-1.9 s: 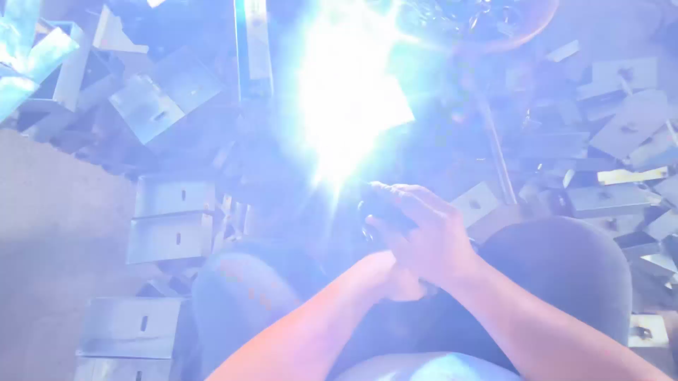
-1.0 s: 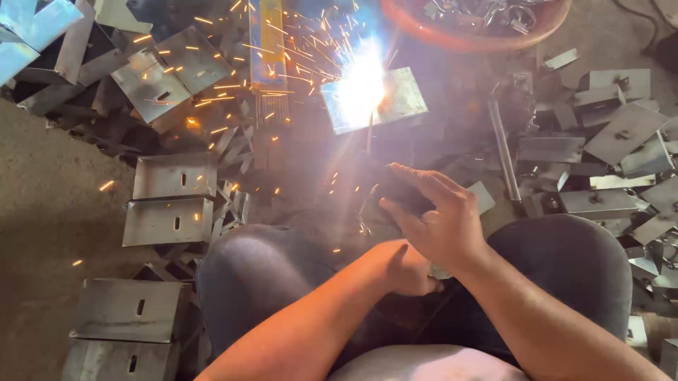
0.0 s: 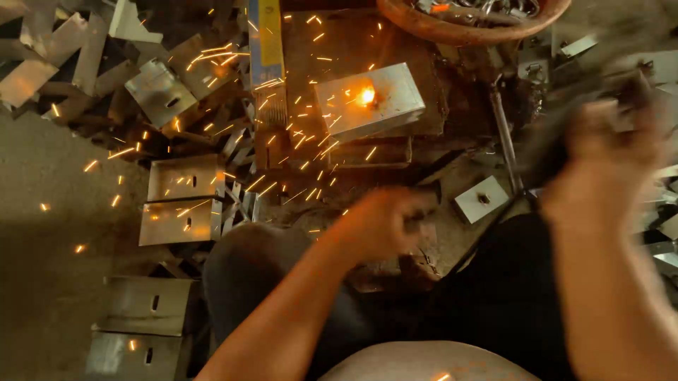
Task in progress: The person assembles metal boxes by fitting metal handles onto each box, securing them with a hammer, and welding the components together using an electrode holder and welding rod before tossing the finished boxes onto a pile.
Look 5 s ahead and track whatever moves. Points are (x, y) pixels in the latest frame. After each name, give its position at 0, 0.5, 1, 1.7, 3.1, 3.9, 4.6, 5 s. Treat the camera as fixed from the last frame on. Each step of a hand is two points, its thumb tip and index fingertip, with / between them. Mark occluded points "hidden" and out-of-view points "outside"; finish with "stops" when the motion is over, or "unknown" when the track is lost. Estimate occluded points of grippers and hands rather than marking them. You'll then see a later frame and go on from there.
electrode holder with welding rod: (577, 127) (561, 291) (604, 310) stops
rectangular metal box: (370, 102) (315, 96) (337, 111) outside hidden hidden hidden hidden
rectangular metal box: (181, 222) hidden hidden hidden (159, 221) (412, 147) (459, 182) (467, 164)
shiny metal ring handle: hidden hidden hidden hidden hidden hidden (462, 17) (503, 20)
left hand: (425, 234)/(426, 201) (292, 140)/(278, 59) (351, 147)/(384, 101) (456, 163)/(463, 122) (126, 218)/(128, 218) (365, 202)/(372, 192) (480, 32)/(456, 22) (514, 33)/(485, 29)
right hand: (573, 112)/(594, 93) (554, 274)/(539, 263) (570, 322)/(555, 327) (628, 313)/(619, 316) (492, 143)/(495, 160) (433, 167)/(431, 168) (437, 168)/(436, 167) (460, 144)/(452, 147)

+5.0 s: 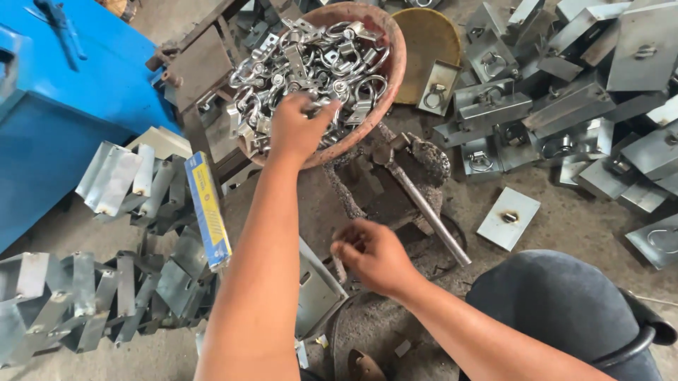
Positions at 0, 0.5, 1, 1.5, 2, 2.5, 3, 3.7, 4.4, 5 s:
metal hammer: (415, 197) (415, 197) (415, 197) (415, 197) (383, 191) outside (405, 375) (281, 280) (350, 214) (353, 232)
rectangular metal box: (316, 288) (213, 353) (213, 353) (213, 353) (236, 345) (256, 313) (270, 299) (282, 283) (201, 308) (257, 257)
shiny metal ring handle: (316, 106) (292, 262) (290, 301) (265, 286) (271, 275) (274, 278) (274, 278) (274, 278) (267, 257) (261, 241)
left hand: (333, 107)/(320, 111) (222, 247)/(258, 253) (251, 276)/(265, 274) (244, 263)/(249, 264) (256, 253)/(256, 252) (260, 250)/(244, 240) (268, 257)/(256, 240) (262, 250)/(260, 239) (241, 305)/(225, 305) (259, 247)/(254, 242)
right hand: (335, 243)/(338, 242) (334, 238)/(317, 249) (312, 303)/(310, 278) (350, 246)/(355, 217) (416, 217)/(429, 195) (388, 350)/(386, 311) (515, 364)/(490, 325) (358, 292)/(365, 285) (417, 215)/(410, 188) (422, 219)/(426, 189)

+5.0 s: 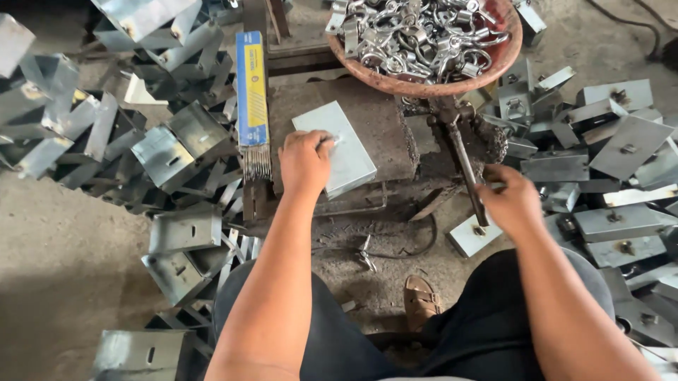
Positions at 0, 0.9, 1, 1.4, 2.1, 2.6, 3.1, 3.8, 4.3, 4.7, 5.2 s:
electrode holder with welding rod: hidden hidden hidden hidden (485, 155) (428, 184) (428, 184) (426, 184) (426, 184) (423, 185) (428, 183)
left hand: (331, 144)/(328, 138) (325, 136)/(325, 132) (324, 136)/(324, 132) (321, 134)/(323, 130) (320, 135)/(322, 128) (321, 135)/(323, 127) (321, 133)/(323, 127) (321, 133)/(324, 128) (319, 135)/(318, 127) (317, 137)/(324, 127) (323, 132)/(323, 128)
right hand: (479, 187)/(491, 168) (648, 286)/(646, 291) (653, 283)/(653, 286) unknown

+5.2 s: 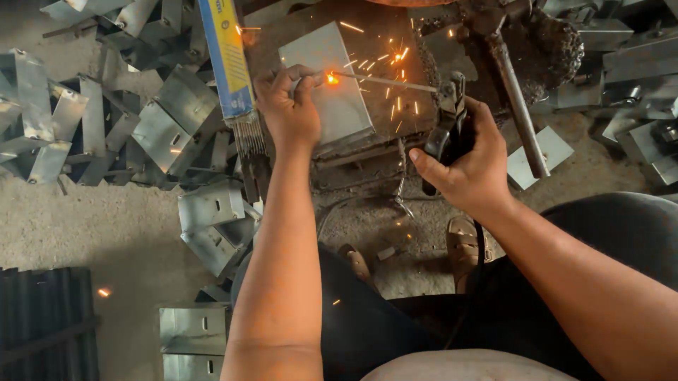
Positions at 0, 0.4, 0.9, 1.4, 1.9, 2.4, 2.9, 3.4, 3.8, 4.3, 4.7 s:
electrode holder with welding rod: (447, 129) (443, 131) (442, 131) (440, 131) (436, 130) (453, 123) (476, 104) (503, 99) (531, 87) (515, 92) (468, 102)
rectangular metal box: (326, 87) (326, 87) (326, 87) (326, 87) (326, 87) (326, 87) (326, 87) (312, 95) (326, 124) (337, 122) (351, 104)
shiny metal ring handle: (321, 78) (320, 79) (320, 80) (319, 81) (321, 83) (322, 86) (322, 86) (305, 88) (330, 145) (333, 111) (349, 108)
left hand: (311, 81)/(309, 75) (309, 82)/(308, 75) (301, 88)/(297, 68) (305, 83)/(305, 77) (305, 83)/(288, 69) (308, 82)/(275, 69) (299, 106)/(255, 108) (351, 127)/(287, 131) (299, 174)/(350, 153) (307, 163)/(262, 99) (308, 165)/(260, 106)
right hand: (415, 152)/(448, 101) (414, 154)/(447, 106) (411, 151)/(445, 106) (409, 154)/(443, 105) (408, 154)/(439, 105) (416, 146)/(449, 99) (441, 121)/(471, 86) (472, 107)/(504, 72) (508, 86)/(535, 62) (485, 101)/(516, 67) (440, 127)/(479, 85)

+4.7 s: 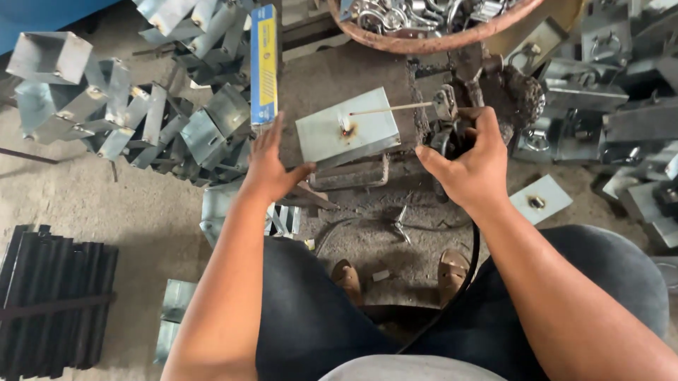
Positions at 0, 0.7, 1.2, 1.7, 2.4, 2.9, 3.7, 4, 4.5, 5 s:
electrode holder with welding rod: (447, 132) (443, 134) (449, 127) (441, 133) (441, 104) (335, 195) (309, 195) (307, 194) (311, 192) outside
left hand: (311, 170)/(279, 114) (387, 266)/(385, 244) (391, 271)/(389, 252) (394, 273)/(390, 255) (397, 268)/(392, 245) (395, 276)/(396, 252) (394, 281)/(400, 254) (394, 280)/(400, 257) (392, 277)/(405, 261) (349, 187)/(326, 160)
right hand: (422, 150)/(458, 119) (421, 155)/(448, 124) (423, 149)/(457, 117) (421, 151)/(453, 115) (441, 118)/(466, 92) (360, 206)/(376, 177) (356, 201)/(368, 176) (354, 200)/(369, 176) (353, 198)/(365, 172) outside

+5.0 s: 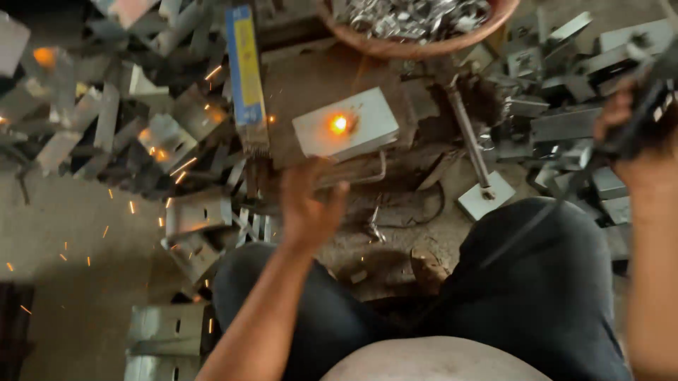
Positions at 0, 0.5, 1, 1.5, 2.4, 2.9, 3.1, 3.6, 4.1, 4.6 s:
electrode holder with welding rod: (641, 111) (601, 285) (645, 286) stops
rectangular metal box: (345, 126) (345, 126) (536, 166) outside hidden hidden hidden hidden hidden hidden
rectangular metal box: (167, 329) hidden hidden hidden (180, 351) (172, 304) (221, 272) (389, 182) (425, 179) (433, 174)
left hand: (348, 189)/(326, 162) (329, 140)/(312, 79) (548, 160)/(584, 110) (461, 184)/(457, 152) (176, 315)/(165, 327) (165, 312)/(164, 311) (196, 275)/(201, 267) (386, 165)/(374, 143) (409, 139)/(406, 129) (402, 25)/(397, 8)
right hand: (672, 99)/(647, 98) (572, 293)/(560, 292) (619, 311)/(606, 316) outside/(673, 308) (419, 207)/(425, 196) (432, 200)/(437, 187) (426, 180)/(426, 170) (412, 185)/(414, 178) (420, 192)/(424, 183) (426, 180)/(427, 176)

